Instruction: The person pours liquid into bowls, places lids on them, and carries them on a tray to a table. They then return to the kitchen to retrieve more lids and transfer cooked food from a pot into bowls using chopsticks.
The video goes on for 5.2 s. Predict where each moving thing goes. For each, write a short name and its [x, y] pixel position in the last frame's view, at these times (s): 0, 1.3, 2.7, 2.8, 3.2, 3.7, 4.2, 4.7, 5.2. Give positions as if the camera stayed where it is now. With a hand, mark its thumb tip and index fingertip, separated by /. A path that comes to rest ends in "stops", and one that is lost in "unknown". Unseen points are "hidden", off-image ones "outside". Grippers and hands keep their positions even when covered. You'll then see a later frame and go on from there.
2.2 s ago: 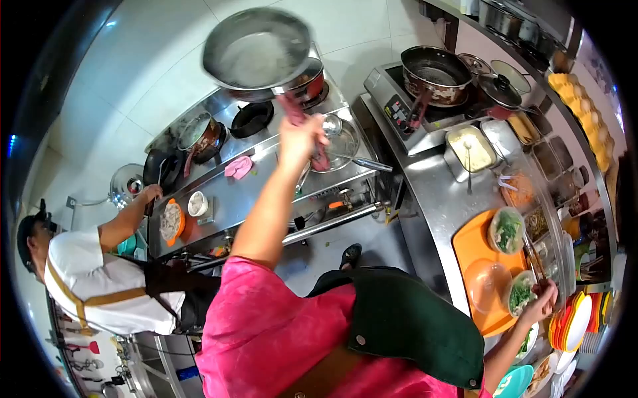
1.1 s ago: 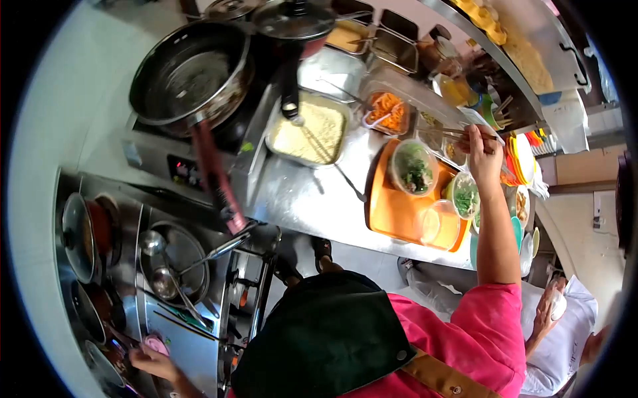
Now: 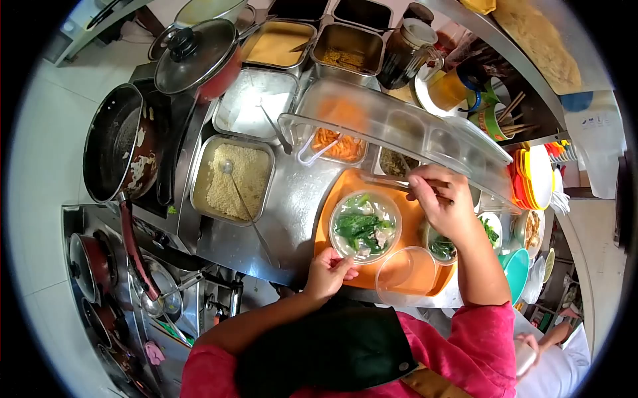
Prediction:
deep red saucepan with steel rim and red handle: [112, 363] [112, 363] [103, 383] [103, 389] outside outside [371, 367] [370, 307] [354, 281]
pair of long wooden chopsticks: [409, 182] [268, 366] outside outside outside outside [416, 354] [445, 305] [454, 317]
left hand: [351, 258]/[348, 258] [229, 368]/[229, 365] outside outside outside outside outside [354, 393]/[350, 389] [358, 374]/[355, 369]
right hand: [415, 181]/[413, 180] outside/[330, 397] outside outside unknown

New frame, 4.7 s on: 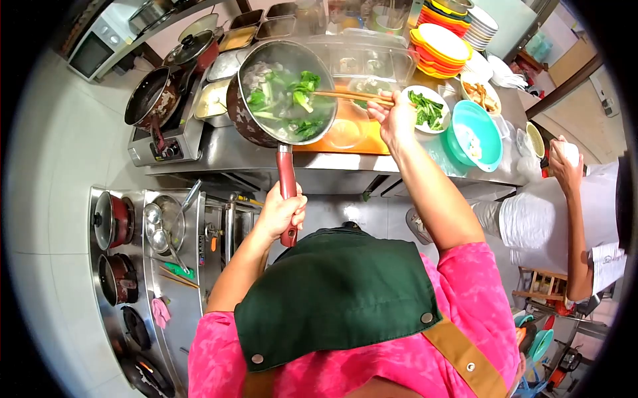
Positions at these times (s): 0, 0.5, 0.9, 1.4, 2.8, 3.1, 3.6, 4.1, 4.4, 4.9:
deep red saucepan with steel rim and red handle: [283, 95] [281, 99] [287, 99] [293, 97] [286, 91] [281, 94] [298, 93] [301, 90] [305, 89] [308, 92]
pair of long wooden chopsticks: [354, 97] [384, 119] [361, 89] [340, 92] [368, 110] [384, 86] [349, 71] [365, 91] [362, 96] [343, 101]
left hand: [304, 201]/[298, 194] [312, 190]/[305, 183] [313, 191]/[306, 183] [313, 196]/[307, 187] [307, 192]/[302, 184] [299, 198]/[296, 186] [312, 201]/[308, 190] [313, 197]/[309, 186] stops
right hand: [398, 93]/[384, 95] [414, 106]/[401, 113] [372, 69]/[365, 79] [334, 78]/[339, 86] [381, 105]/[375, 105] [389, 80]/[382, 82] [357, 65]/[348, 66] [371, 85]/[364, 84] [372, 92]/[367, 93] [352, 98]/[347, 99]

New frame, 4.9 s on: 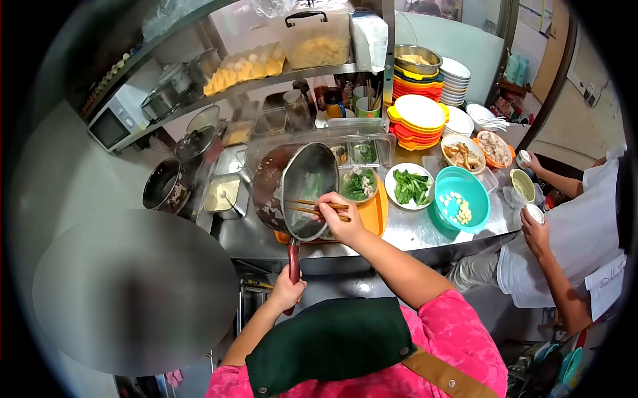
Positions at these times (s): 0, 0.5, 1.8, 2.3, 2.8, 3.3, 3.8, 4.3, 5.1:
deep red saucepan with steel rim and red handle: [297, 191] [305, 193] [280, 184] [273, 186] [282, 188] [294, 185] [302, 178] [253, 193] [132, 345]
pair of long wooden chopsticks: [316, 208] [327, 209] [353, 204] [345, 196] [315, 209] [344, 200] [366, 199] [355, 201] [148, 341]
left hand: [305, 282]/[301, 274] [305, 284]/[299, 275] [288, 275]/[284, 267] [284, 278]/[279, 269] [290, 282]/[286, 272] [295, 276]/[290, 268] [298, 267]/[291, 259] [285, 285]/[278, 277] [194, 384]/[193, 381]
right hand: [323, 204]/[320, 205] [329, 202]/[328, 202] [360, 203]/[355, 202] [350, 188]/[348, 192] [327, 196]/[321, 201] [360, 189]/[353, 192] [378, 187]/[372, 192] [362, 196]/[359, 197] [166, 293]/[148, 299]

